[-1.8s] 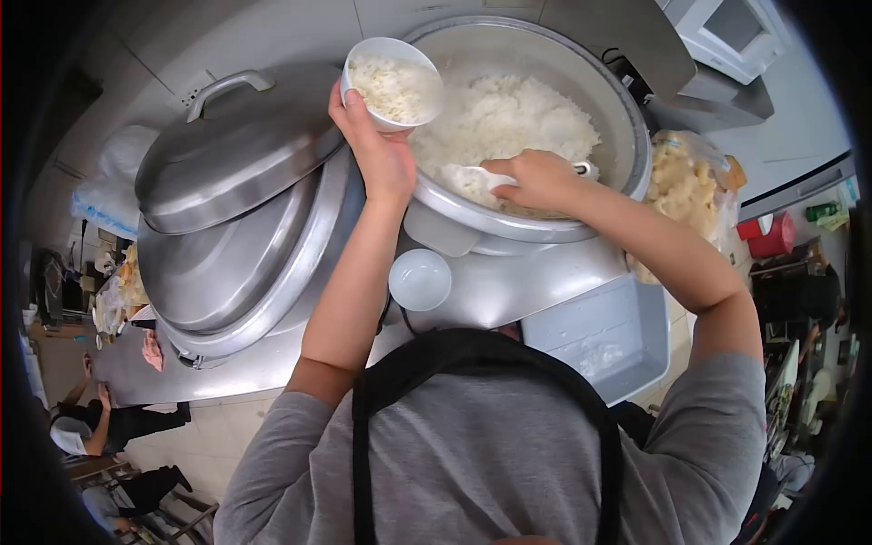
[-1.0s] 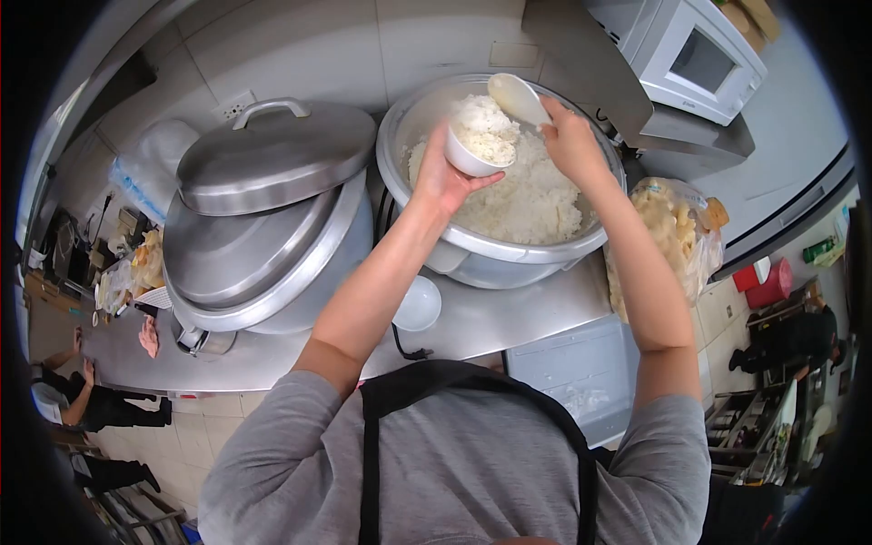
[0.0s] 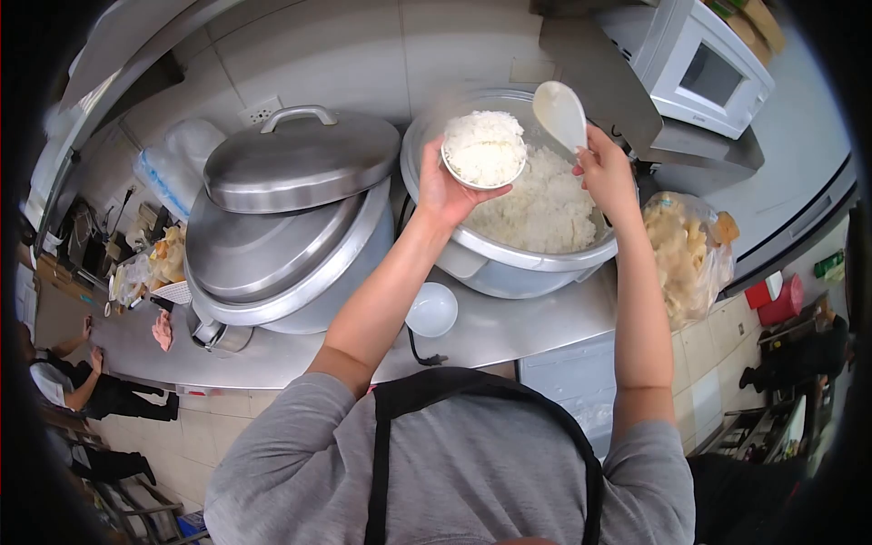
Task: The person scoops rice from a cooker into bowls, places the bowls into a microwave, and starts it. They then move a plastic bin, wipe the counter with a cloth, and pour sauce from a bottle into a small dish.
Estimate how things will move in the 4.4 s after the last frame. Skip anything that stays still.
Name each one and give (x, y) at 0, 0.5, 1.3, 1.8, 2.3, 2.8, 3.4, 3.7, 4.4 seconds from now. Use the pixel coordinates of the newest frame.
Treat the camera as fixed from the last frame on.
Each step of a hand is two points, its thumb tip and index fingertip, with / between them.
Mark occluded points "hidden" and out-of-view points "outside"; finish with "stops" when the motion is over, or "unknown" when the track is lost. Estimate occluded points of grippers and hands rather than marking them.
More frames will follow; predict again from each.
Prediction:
white rice paddle: (565, 125) (531, 125) (519, 148) (557, 142) (511, 150) (570, 161) (539, 161) (532, 147) (522, 157)
small white bowl: (484, 151) (498, 161) (483, 151) (477, 149) (479, 159) (501, 247) (530, 323) (557, 313) (585, 292)
left hand: (442, 130)/(483, 124) (464, 128)/(498, 131) (445, 135)/(481, 124) (437, 131)/(475, 124) (443, 135)/(483, 130) (451, 206)/(501, 211) (515, 298)/(527, 308) (551, 293)/(559, 305) (524, 336)/(534, 323)
right hand: (577, 150)/(570, 125) (562, 163)/(541, 133) (528, 181)/(527, 158) (558, 164)/(556, 147) (544, 182)/(525, 152) (591, 171)/(584, 160) (561, 178)/(557, 164) (555, 161)/(553, 155) (537, 170)/(539, 154)

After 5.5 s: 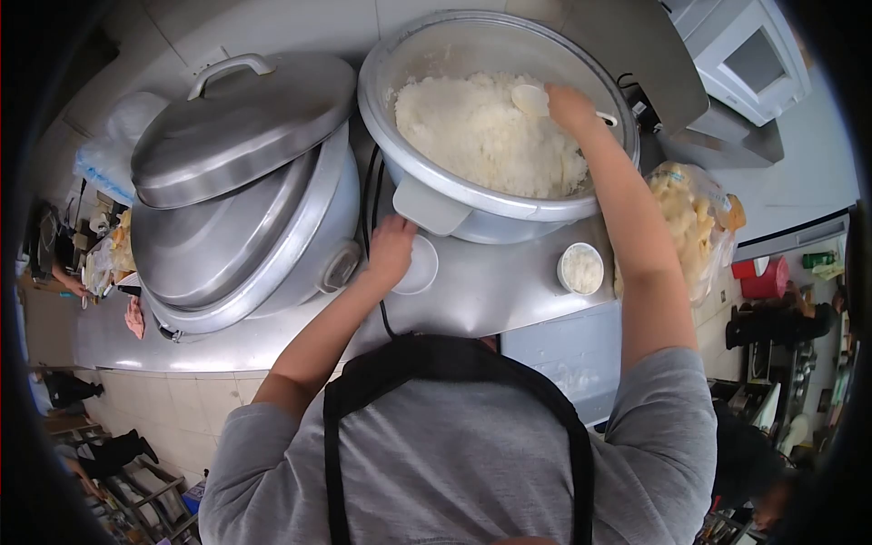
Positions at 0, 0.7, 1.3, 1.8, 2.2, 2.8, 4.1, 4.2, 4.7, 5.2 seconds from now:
white rice paddle: (537, 102) (551, 182) (550, 104) (513, 125) (532, 128) (508, 139) (512, 42) (503, 42) (548, 78) (490, 134)
small white bowl: (414, 264) (411, 263) (419, 131) (436, 80) (433, 87) (431, 91) (475, 73) (472, 74) (385, 66) (390, 66)
left hand: (395, 242)/(402, 227) (387, 242)/(385, 227) (399, 168)/(404, 124) (414, 104)/(402, 53) (412, 110)/(395, 60) (415, 118)/(389, 68) (424, 59)/(471, 50) (418, 60)/(466, 51) (349, 70)/(354, 52) (353, 70)/(353, 50)
right hand: (556, 99)/(547, 87) (556, 223)/(576, 156) (568, 95)/(563, 88) (533, 117)/(528, 113) (546, 114)/(546, 113) (522, 137)/(528, 136) (554, 47)/(532, 31) (552, 43)/(532, 27) (527, 104)/(527, 104) (512, 128)/(514, 129)

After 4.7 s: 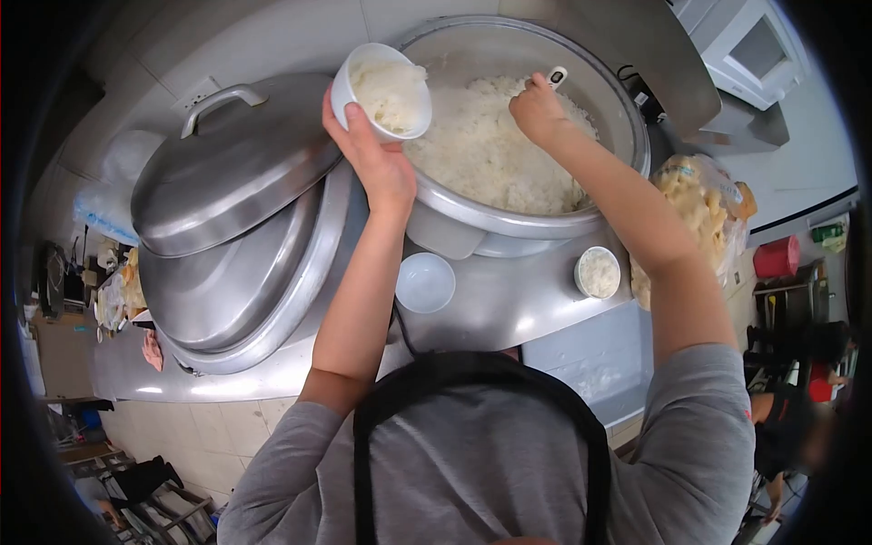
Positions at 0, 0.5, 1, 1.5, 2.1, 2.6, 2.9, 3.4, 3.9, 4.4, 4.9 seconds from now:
white rice paddle: (550, 82) (496, 147) (485, 163) (479, 176) (513, 178) (571, 136) (509, 66) (472, 65) (463, 52) (468, 98) (435, 131)
small white bowl: (381, 93) (387, 92) (385, 92) (383, 92) (385, 93) (418, 101) (476, 104) (454, 93) (445, 89) (379, 87) (381, 88)
right hand: (531, 112)/(531, 111) (519, 138)/(521, 139) (498, 159)/(505, 155) (502, 171)/(503, 170) (538, 178)/(516, 169) (604, 138)/(581, 124) (556, 74)/(531, 56) (538, 70)/(497, 49) (530, 47)/(494, 24) (500, 95)/(481, 76) (448, 149)/(449, 138)

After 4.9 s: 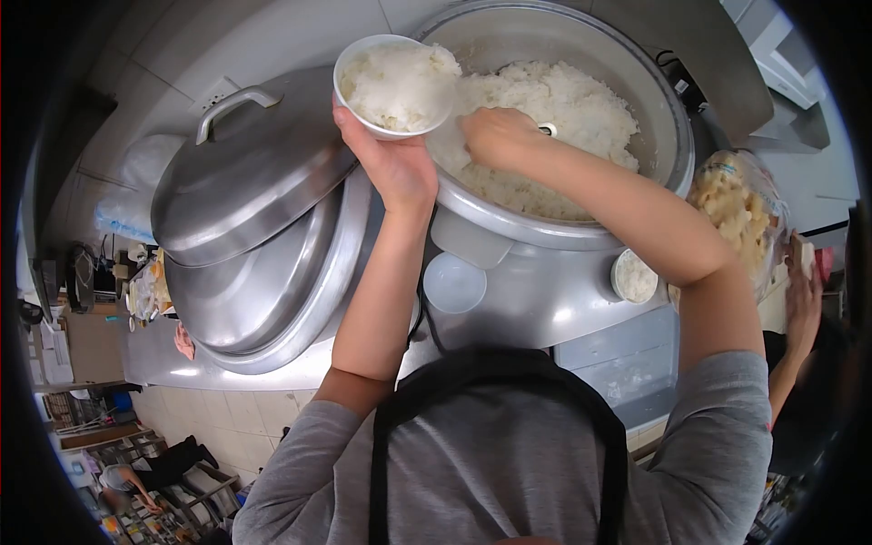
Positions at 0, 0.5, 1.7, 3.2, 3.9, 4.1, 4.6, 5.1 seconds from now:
white rice paddle: (462, 125) (544, 135) (510, 110) (579, 62) (578, 132) (578, 126) (569, 107) (532, 79)
small white bowl: (392, 87) (411, 90) (481, 107) (432, 100) (526, 337) (553, 307) (573, 285) (573, 285)
small white bowl: (454, 282) (454, 282) (454, 282) (454, 282) (454, 282) (454, 282) (456, 279) (435, 277)
left hand: (336, 109)/(361, 65) (339, 93)/(388, 55) (406, 81)/(472, 61) (364, 104)/(429, 59) (503, 302)/(536, 304) (534, 283)/(548, 286) (439, 274)/(438, 254) (417, 272)/(409, 212)
right hand: (477, 145)/(478, 133) (571, 148)/(559, 125) (608, 157)/(543, 103) (590, 127)/(577, 69) (619, 138)/(592, 124) (610, 141)/(590, 124) (600, 118)/(588, 100) (563, 76)/(539, 54)

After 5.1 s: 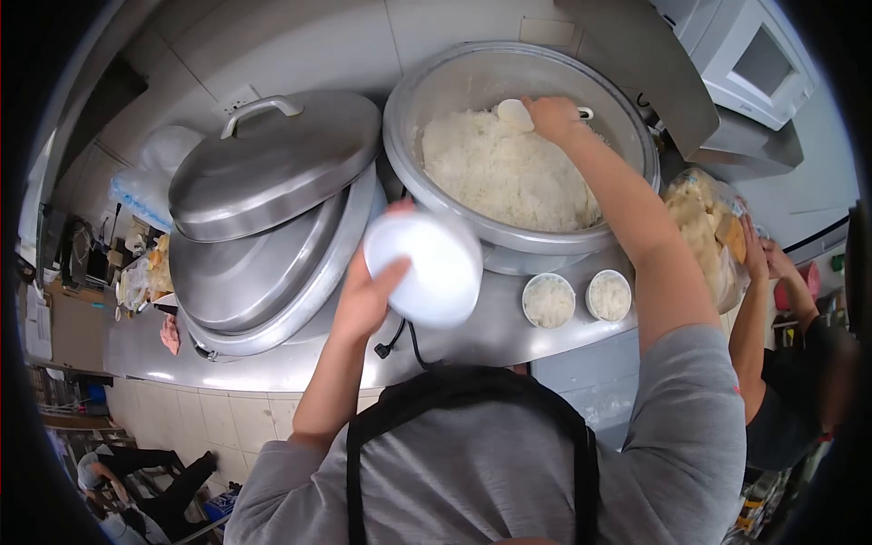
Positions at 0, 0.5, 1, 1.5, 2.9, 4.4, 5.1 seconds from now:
white rice paddle: (518, 114) (510, 137) (486, 101) (508, 118) (471, 175) (492, 193) (538, 105)
small white bowl: (422, 267) (435, 115) (431, 118) (410, 119) (407, 119) (399, 112) (511, 136)
left hand: (408, 258)/(405, 211) (409, 137)/(392, 100) (406, 141)/(386, 106) (397, 141)/(374, 118) (397, 141)/(373, 120) (347, 131)/(373, 97) (469, 101)/(490, 100)
right hand: (545, 112)/(526, 92) (538, 139)/(520, 122) (501, 94)/(486, 85) (476, 146)/(469, 143) (495, 172)/(467, 168) (510, 201)/(496, 189) (575, 119)/(556, 95)

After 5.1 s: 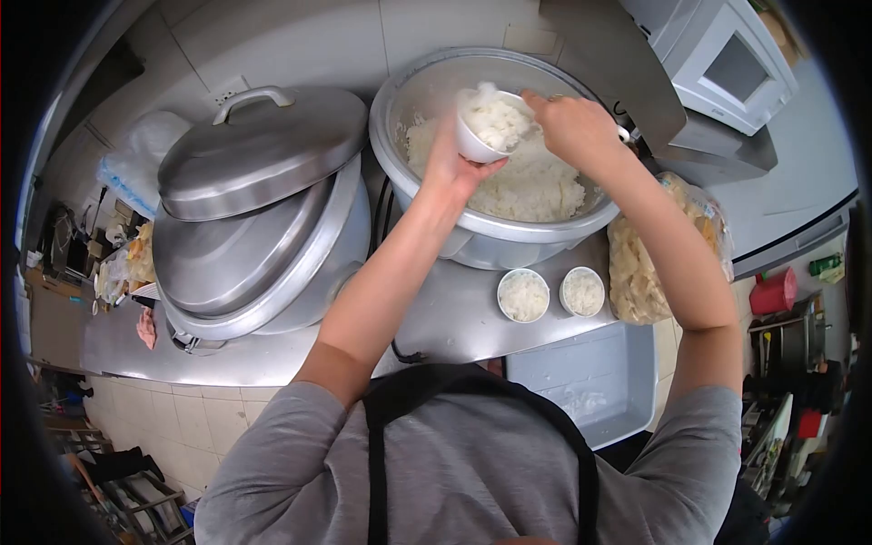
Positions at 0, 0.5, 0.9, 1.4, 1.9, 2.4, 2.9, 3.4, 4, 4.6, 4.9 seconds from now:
white rice paddle: (518, 104) (490, 93) (505, 172) (472, 196) (533, 189) (500, 98) (480, 124) (507, 165) (481, 202) (542, 91) (497, 114)
small white bowl: (492, 128) (470, 119) (417, 101) (419, 102) (420, 103) (487, 131) (470, 128) (424, 101) (429, 102) (463, 117) (476, 134)
left hand: (454, 97)/(473, 99) (419, 102)/(463, 92) (387, 99)/(391, 85) (398, 99)/(385, 85) (381, 98)/(400, 85) (447, 100)/(482, 99) (422, 105)/(470, 98) (384, 94)/(408, 80) (388, 94)/(410, 82) (419, 98)/(454, 92) (426, 108)/(476, 104)
right hand: (551, 117)/(534, 95) (540, 100)/(523, 83) (525, 168)/(516, 155) (497, 197)/(479, 181) (553, 189)/(542, 170) (551, 118)/(517, 80) (552, 140)/(511, 113) (526, 165)/(522, 154) (504, 202)/(495, 189) (566, 124)/(559, 108) (546, 156)/(520, 118)

